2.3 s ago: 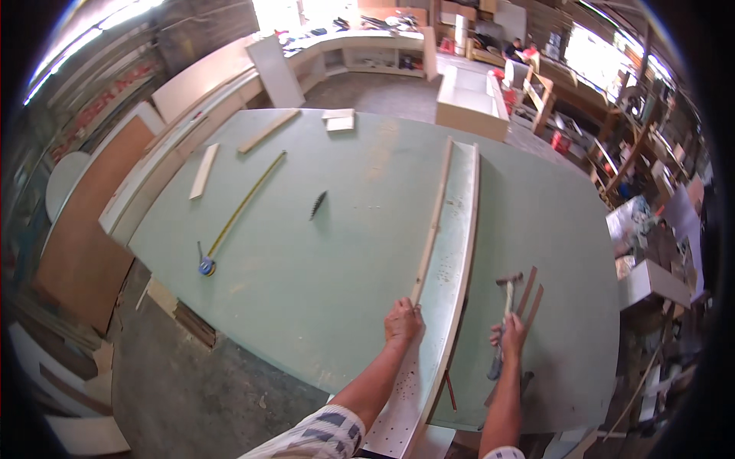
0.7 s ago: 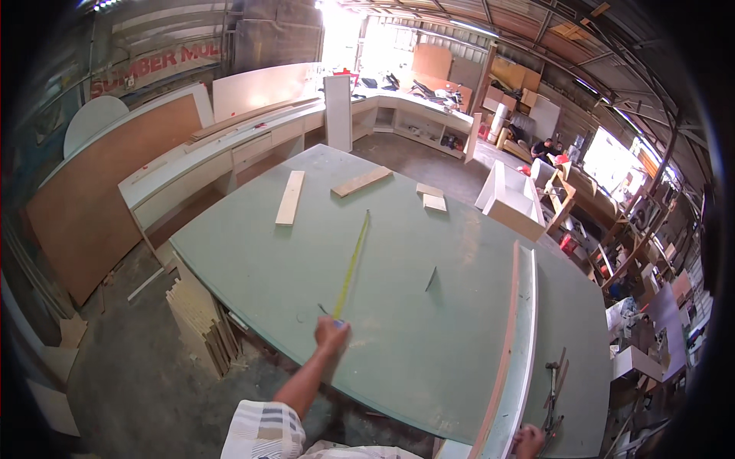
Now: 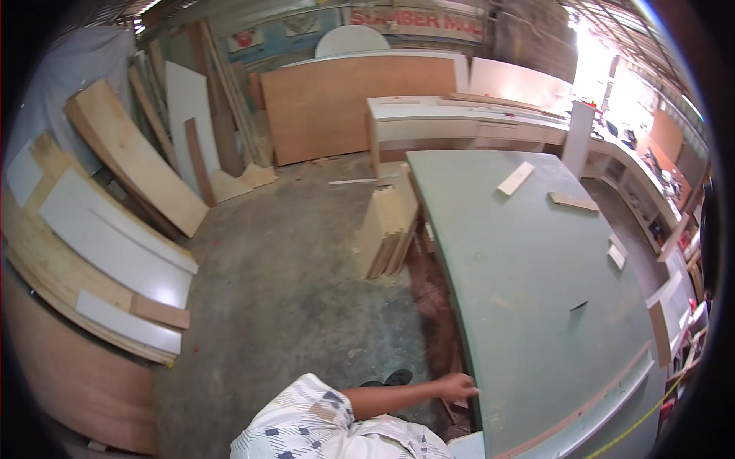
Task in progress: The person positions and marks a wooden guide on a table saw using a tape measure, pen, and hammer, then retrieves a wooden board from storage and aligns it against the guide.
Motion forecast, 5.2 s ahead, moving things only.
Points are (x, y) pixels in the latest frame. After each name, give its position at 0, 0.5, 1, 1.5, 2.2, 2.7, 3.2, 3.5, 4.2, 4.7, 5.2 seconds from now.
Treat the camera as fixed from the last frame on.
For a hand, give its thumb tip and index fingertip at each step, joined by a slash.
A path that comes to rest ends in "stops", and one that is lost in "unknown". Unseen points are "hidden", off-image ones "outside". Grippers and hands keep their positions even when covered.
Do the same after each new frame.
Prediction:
short white laminated board: (129, 322) (129, 322) (129, 322) (129, 322) (129, 322) (129, 322) (129, 322) (129, 322) (118, 326) (113, 316) (110, 311)
left hand: (478, 390)/(469, 390) (280, 416)/(274, 420) (247, 434)/(248, 439) outside (190, 365)/(197, 372) (179, 356)/(183, 365) (141, 296)/(145, 305) (117, 293)/(118, 300) (86, 302)/(79, 302) (92, 295)/(92, 301) (87, 296)/(84, 298)
right hand: outside (554, 439)/(559, 441) (310, 366)/(310, 357) (316, 386)/(317, 381) (227, 302)/(230, 304) (245, 296)/(248, 293) (228, 271)/(230, 269) (233, 252)/(234, 254) (182, 272)/(183, 270) (185, 279)/(187, 275) (177, 278)/(178, 278)

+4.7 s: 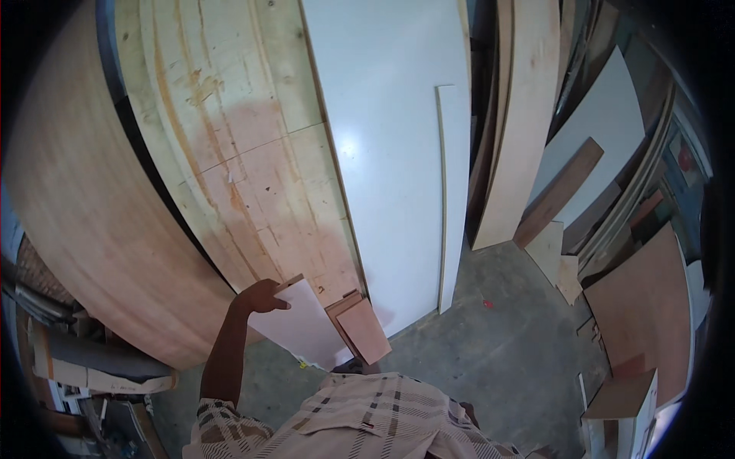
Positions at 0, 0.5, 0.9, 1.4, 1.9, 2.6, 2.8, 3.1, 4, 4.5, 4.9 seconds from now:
short white laminated board: (301, 327) (301, 313) (301, 313) (315, 293) stops
long narrow plywood strip with one white face: (452, 197) (452, 197) (452, 197) (452, 197) (452, 197) (423, 173) (428, 196) (435, 196) (500, 99) (520, 92) (530, 106)
left hand: (291, 306)/(278, 296) (274, 251)/(261, 244) (274, 255)/(257, 244) (414, 289)/(392, 275) (459, 188)/(430, 181) (455, 167)/(438, 157) (452, 184)/(446, 178) (452, 185)/(447, 181) (509, 105)/(509, 116) (517, 103)/(513, 110) (458, 234)/(447, 232)
right hand: (452, 410)/(458, 408) (449, 408)/(449, 409) (432, 446)/(434, 444) (501, 409)/(496, 411) (509, 384)/(510, 384) (554, 309)/(556, 308) (553, 268)/(552, 268) (550, 236)/(548, 238) (526, 153)/(518, 145) (534, 128)/(528, 129) (536, 133)/(530, 136)

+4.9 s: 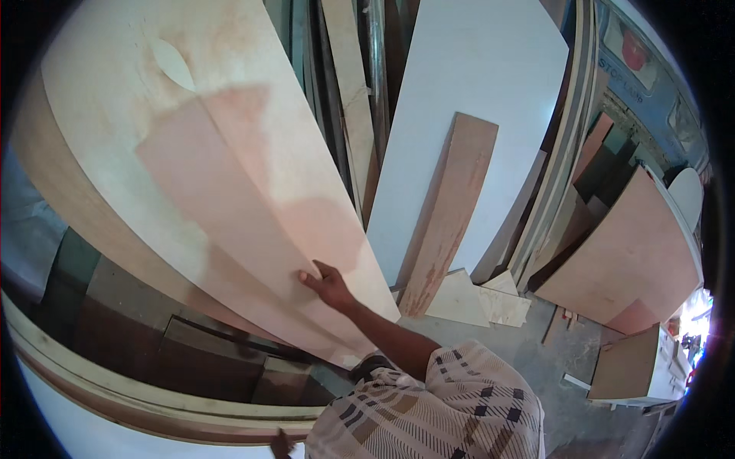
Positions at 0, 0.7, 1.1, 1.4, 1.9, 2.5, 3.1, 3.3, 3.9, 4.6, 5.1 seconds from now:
long narrow plywood strip with one white face: (243, 235) (308, 252) (263, 251) (263, 251) (263, 251) (263, 251) (263, 251) (263, 251) hidden hidden hidden
left hand: (290, 431)/(279, 429) outside outside (161, 430)/(132, 441) (158, 422)/(134, 436) (173, 432)/(162, 440) (166, 406)/(132, 422) (241, 450)/(221, 455) outside (462, 456)/(463, 447) outside
right hand: (299, 271)/(302, 264) (337, 246)/(339, 259) (301, 353)/(303, 355) (265, 372)/(269, 372) (290, 341)/(294, 347) (295, 361)/(298, 363) (285, 315)/(288, 316) (286, 356)/(291, 355) (321, 407)/(316, 406) outside outside

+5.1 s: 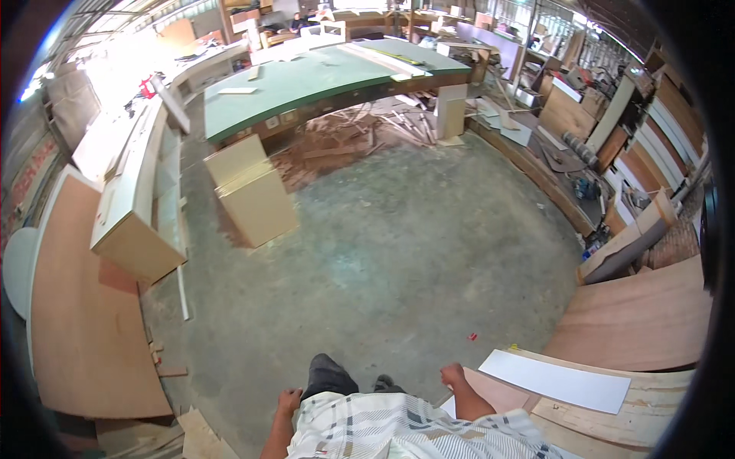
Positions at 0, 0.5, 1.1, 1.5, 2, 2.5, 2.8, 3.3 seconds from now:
left hand: (305, 386)/(302, 388) (283, 343)/(281, 343) (294, 248)/(294, 247) (329, 212)/(330, 210) (365, 159)/(365, 156) (436, 115)/(432, 117) (445, 104)/(443, 106) (454, 89)/(448, 88)
right hand: (445, 376)/(447, 373) (407, 322)/(408, 327) (415, 314)/(417, 313) (426, 205)/(428, 210) (448, 210)/(447, 214) (458, 217)/(460, 218) (496, 185)/(497, 187) (524, 161)/(523, 164)

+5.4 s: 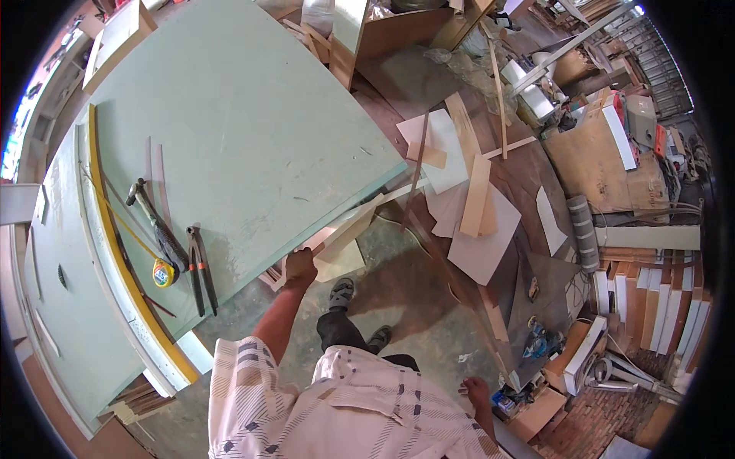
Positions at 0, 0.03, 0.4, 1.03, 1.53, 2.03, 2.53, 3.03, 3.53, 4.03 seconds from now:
square white laminated panel: (336, 235) (334, 235) (287, 273) (300, 454) outside outside (148, 432) (125, 387) (121, 353) (130, 340)
left hand: (307, 260)/(306, 254) (304, 262)/(305, 255) (273, 312)/(271, 309) outside outside outside outside (127, 426)/(139, 423) (99, 372)/(110, 375) (108, 362)/(119, 365)
right hand: (464, 377)/(463, 377) (463, 376)/(462, 376) (452, 349)/(450, 350) (339, 359)/(333, 330) outside outside (103, 405)/(107, 398) (121, 371)/(129, 370) (144, 384)/(154, 394) (160, 389)/(166, 384)

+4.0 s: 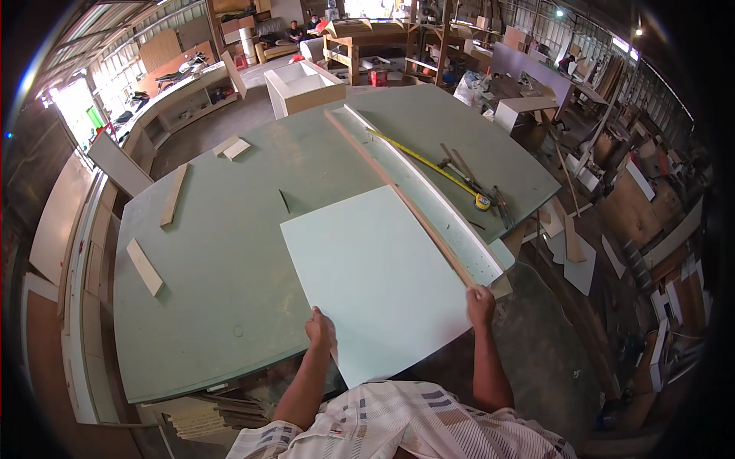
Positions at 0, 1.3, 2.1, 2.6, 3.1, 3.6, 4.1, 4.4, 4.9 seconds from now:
left hand: (314, 303)/(325, 315) (334, 329)/(332, 340) (335, 325)/(333, 344) (337, 322)/(334, 343) (337, 323)/(335, 342) (335, 324)/(330, 339) (332, 324)/(325, 339) (334, 324)/(328, 338) (343, 334)/(347, 350)
right hand: (468, 285)/(469, 286) (451, 323)/(446, 327) (471, 330)/(461, 340) (463, 377)/(469, 375) (447, 365)/(451, 357) (455, 354)/(446, 356) (440, 370)/(437, 365) (442, 372)/(441, 367) (448, 363)/(446, 360)

